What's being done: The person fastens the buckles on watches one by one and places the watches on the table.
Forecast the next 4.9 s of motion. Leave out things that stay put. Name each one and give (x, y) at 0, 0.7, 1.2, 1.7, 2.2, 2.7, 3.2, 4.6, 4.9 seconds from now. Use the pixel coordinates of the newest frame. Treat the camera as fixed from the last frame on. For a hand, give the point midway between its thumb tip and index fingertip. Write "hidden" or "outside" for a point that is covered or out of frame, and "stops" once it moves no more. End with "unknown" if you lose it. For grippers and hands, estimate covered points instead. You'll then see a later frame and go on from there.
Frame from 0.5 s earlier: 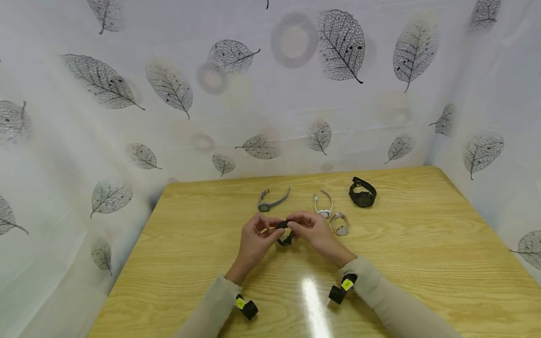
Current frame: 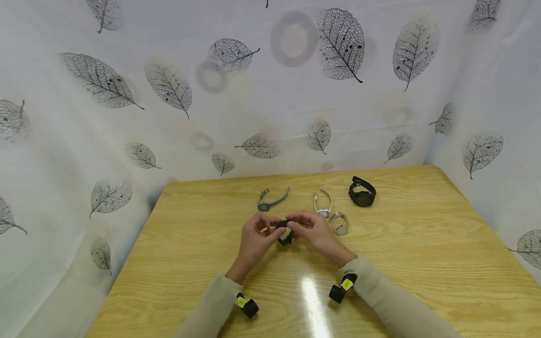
left hand: (276, 229) (273, 228) (266, 222) (274, 218) (279, 223) (278, 226) (278, 226) (276, 223) (270, 219)

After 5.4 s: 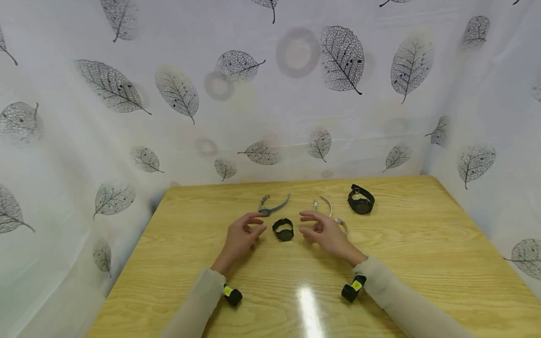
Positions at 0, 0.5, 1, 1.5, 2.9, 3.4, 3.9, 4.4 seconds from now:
left hand: (263, 221) (257, 211) (290, 196) (310, 197) (316, 206) (316, 205) (319, 203) (317, 200)
right hand: (300, 221) (304, 207) (321, 194) (329, 197) (329, 206) (330, 205) (327, 201) (327, 199)

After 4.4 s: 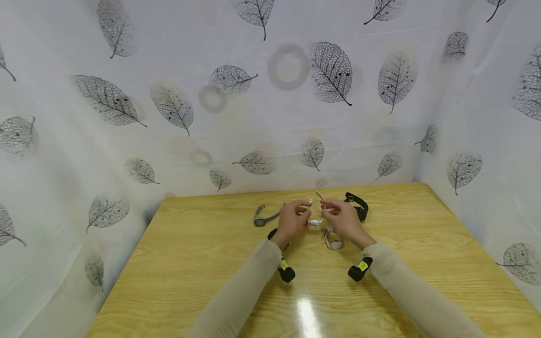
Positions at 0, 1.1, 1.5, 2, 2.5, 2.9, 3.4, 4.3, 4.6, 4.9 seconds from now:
white watch: (315, 213) (308, 210) (307, 211) (308, 213) (305, 217) (305, 217) (305, 218) (303, 221) stops
left hand: (311, 208) (301, 200) (300, 203) (301, 206) (298, 203) (297, 201) (299, 204) (303, 209) stops
right hand: (321, 206) (316, 196) (314, 197) (314, 198) (313, 202) (311, 203) (311, 204) (308, 208) stops

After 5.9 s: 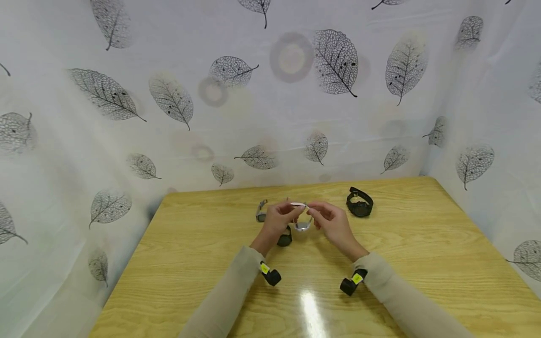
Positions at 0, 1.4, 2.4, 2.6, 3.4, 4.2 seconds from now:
right hand: (309, 209) (307, 210) (306, 210) (306, 208) (302, 198) (302, 197)

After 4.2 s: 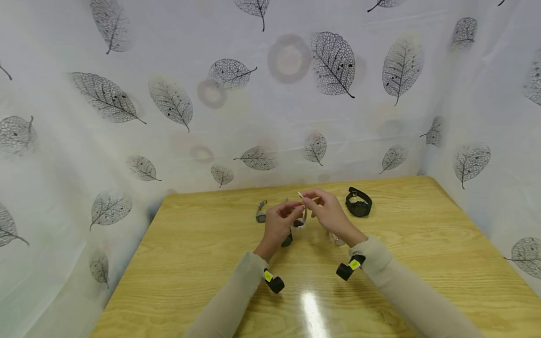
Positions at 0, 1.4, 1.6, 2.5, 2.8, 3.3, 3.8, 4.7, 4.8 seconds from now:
right hand: (301, 197) (311, 201) (311, 201) (311, 201) (310, 202) stops

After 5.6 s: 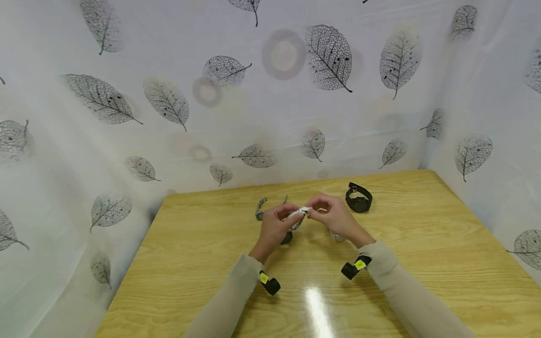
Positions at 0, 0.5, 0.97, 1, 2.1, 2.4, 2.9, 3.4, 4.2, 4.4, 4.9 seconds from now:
left hand: (302, 213) (302, 212) (302, 212) (302, 212) (301, 210) (301, 211) (302, 210) (303, 212) (303, 212) (301, 211) (295, 204)

